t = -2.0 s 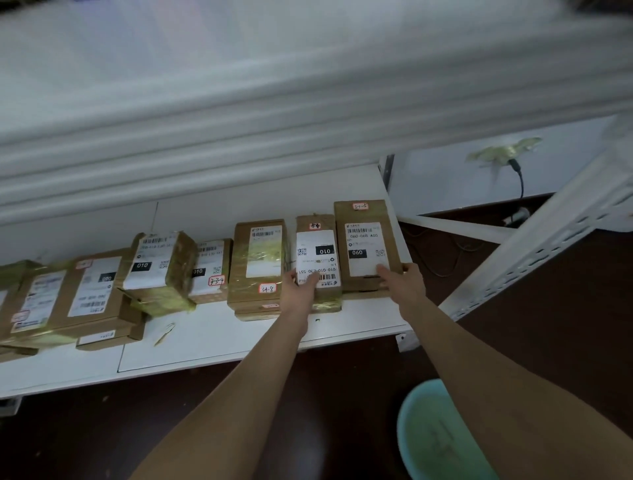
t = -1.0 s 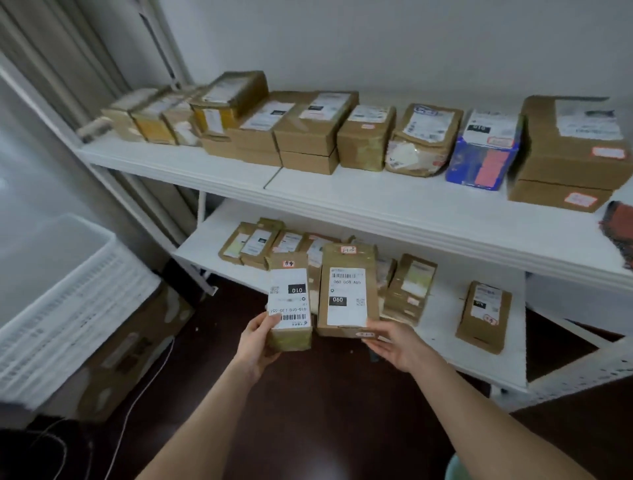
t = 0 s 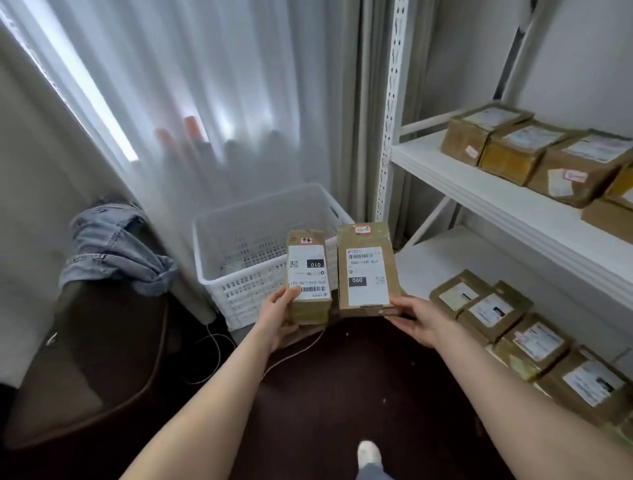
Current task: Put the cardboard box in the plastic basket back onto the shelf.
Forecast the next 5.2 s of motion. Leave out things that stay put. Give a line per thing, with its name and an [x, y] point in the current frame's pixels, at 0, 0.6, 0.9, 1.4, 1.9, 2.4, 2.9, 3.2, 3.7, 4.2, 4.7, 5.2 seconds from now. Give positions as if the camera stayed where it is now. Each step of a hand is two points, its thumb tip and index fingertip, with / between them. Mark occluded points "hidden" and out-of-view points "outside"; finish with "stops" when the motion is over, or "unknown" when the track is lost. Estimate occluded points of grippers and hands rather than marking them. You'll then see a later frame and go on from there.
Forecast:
narrow cardboard box with 010 label: [309, 274] [256, 231] [262, 233] [277, 259] [287, 271] [286, 255] [285, 251] [285, 251] [285, 251] hidden hidden hidden
flat cardboard box with 060 label: [367, 269] [306, 215] [298, 219] [306, 249] [310, 258] [305, 243] [308, 245] [308, 245] [308, 245] hidden hidden hidden
left hand: [300, 288]/[294, 288] [250, 217]/[248, 224] [252, 212]/[251, 221] [272, 236]/[266, 244] [280, 255]/[278, 254] [281, 231]/[277, 227] [291, 216]/[294, 210] [323, 219]/[330, 210] [405, 295]/[422, 282] outside outside outside
right hand: [388, 302]/[385, 298] [316, 216]/[319, 218] [303, 213]/[308, 217] [309, 241]/[313, 242] [317, 250]/[315, 251] [302, 233]/[307, 228] [313, 218]/[320, 213] [345, 223]/[356, 215] [437, 324]/[464, 314] outside outside outside

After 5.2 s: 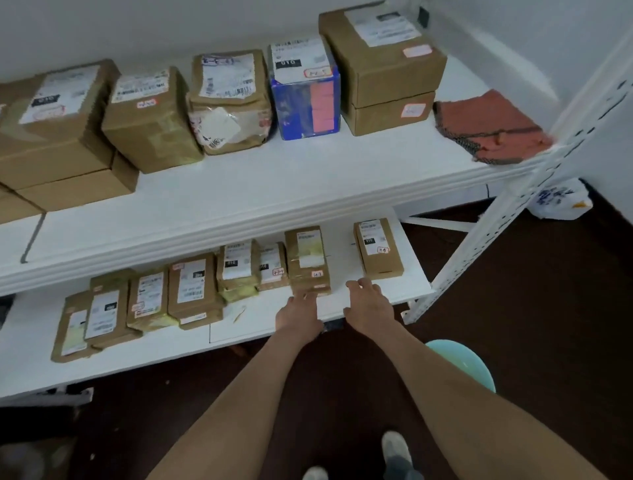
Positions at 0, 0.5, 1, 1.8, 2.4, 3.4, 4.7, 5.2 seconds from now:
flat cardboard box with yellow-taped label: [307, 255] [307, 255] [306, 253] [314, 252] [320, 254] [110, 414] outside outside
plain cardboard box with 010 label and red sticker: [377, 247] [377, 247] [372, 248] [346, 255] [352, 255] [182, 344] outside outside
left hand: [316, 320]/[311, 291] [336, 281]/[326, 266] [311, 274]/[294, 267] [322, 272]/[308, 276] [319, 277]/[317, 279] outside outside outside
right hand: [347, 305]/[349, 279] [364, 285]/[368, 269] [373, 267]/[394, 257] [354, 270]/[366, 268] [363, 266]/[370, 265] [226, 381]/[224, 361] outside outside

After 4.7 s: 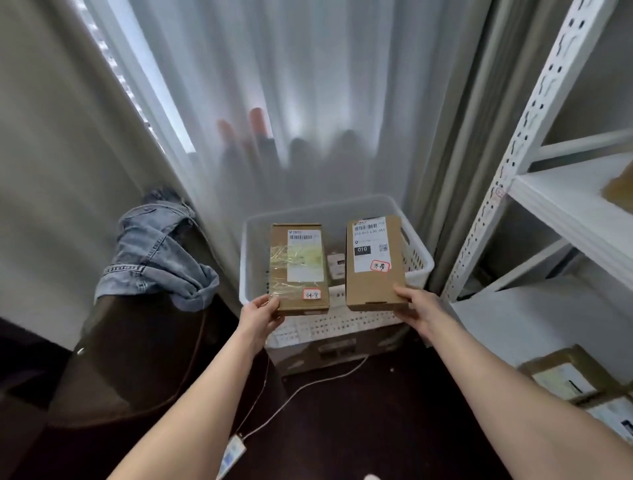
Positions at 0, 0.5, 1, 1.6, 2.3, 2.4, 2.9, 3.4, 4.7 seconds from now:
flat cardboard box with yellow-taped label: [299, 267] [292, 265] [293, 292] [288, 301] [282, 285] [283, 283] [283, 283] [283, 283] hidden
plain cardboard box with 010 label and red sticker: [375, 262] [336, 246] [322, 274] [320, 284] [317, 273] [318, 274] [318, 274] [318, 274] hidden
left hand: [279, 301]/[277, 299] [272, 263]/[270, 266] [277, 274]/[271, 280] [277, 284]/[272, 287] [292, 259]/[287, 251] [297, 250]/[293, 240] [317, 240]/[320, 224] [362, 276]/[376, 262] unknown
right hand: [391, 289]/[393, 287] [339, 245]/[345, 243] [319, 263]/[329, 265] [320, 273]/[330, 274] [316, 259]/[324, 251] [317, 250]/[324, 241] [337, 241]/[344, 231] [383, 297]/[403, 283] unknown

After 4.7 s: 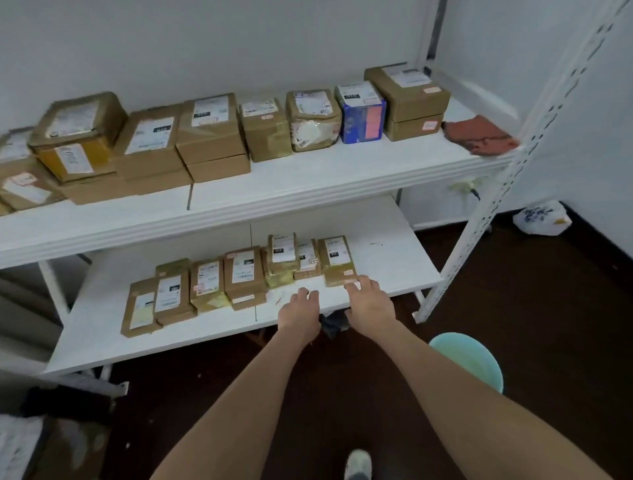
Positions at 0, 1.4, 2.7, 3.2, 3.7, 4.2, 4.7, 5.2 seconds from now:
small taped box with large 010 label: [282, 252] [282, 252] [287, 252] [267, 280] [209, 354] outside outside outside
long glossy taped box with 010 label: [337, 259] [338, 253] [319, 246] [310, 254] [254, 286] [31, 430] outside outside
left hand: [314, 320]/[313, 288] [332, 275]/[324, 275] [279, 256]/[276, 261] [267, 293]/[265, 296] [213, 379]/[202, 384] outside outside outside
right hand: [348, 308]/[347, 280] [344, 269]/[350, 265] [332, 265]/[334, 264] [330, 274]/[329, 275] [288, 304]/[282, 295] [127, 405]/[116, 394] outside outside

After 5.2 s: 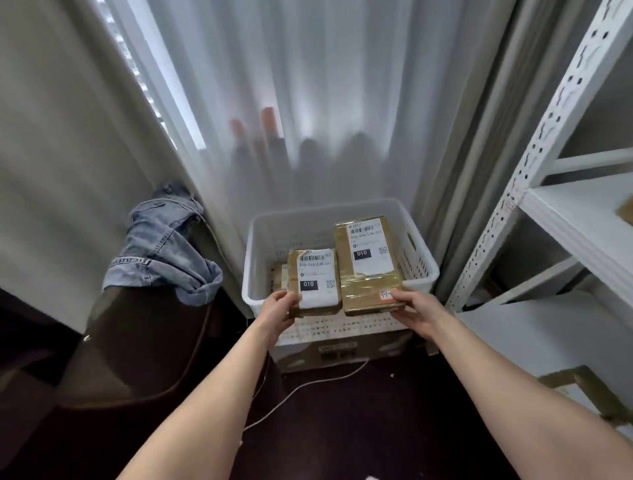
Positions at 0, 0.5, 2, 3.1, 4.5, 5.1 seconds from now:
small taped box with large 010 label: [315, 281] [288, 255] [294, 264] [292, 273] stops
long glossy taped box with 010 label: [368, 264] [325, 240] [320, 259] [322, 268] stops
left hand: [300, 297]/[298, 292] [275, 255]/[274, 255] [299, 249]/[295, 241] [364, 277]/[379, 264] outside outside
right hand: [388, 295]/[388, 288] [337, 249]/[338, 247] [319, 253]/[328, 244] [387, 295]/[411, 284] outside outside

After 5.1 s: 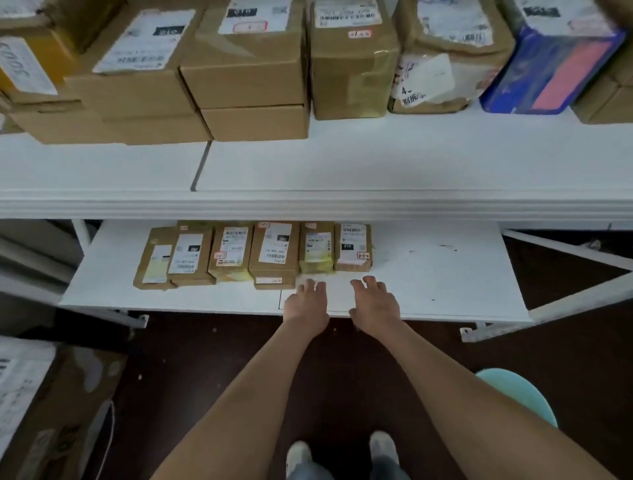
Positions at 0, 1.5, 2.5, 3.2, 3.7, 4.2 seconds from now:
small box with yellow tape and blue-marked label: [316, 246] [331, 249] [178, 336] outside outside outside
small box with 010 label and red corner sticker: [353, 246] [367, 250] [252, 299] outside outside outside
left hand: [320, 311]/[321, 281] [329, 259]/[321, 256] [174, 378]/[167, 368] outside outside outside
right hand: [355, 307]/[355, 278] [365, 258]/[373, 257] [278, 314]/[278, 304] outside outside outside

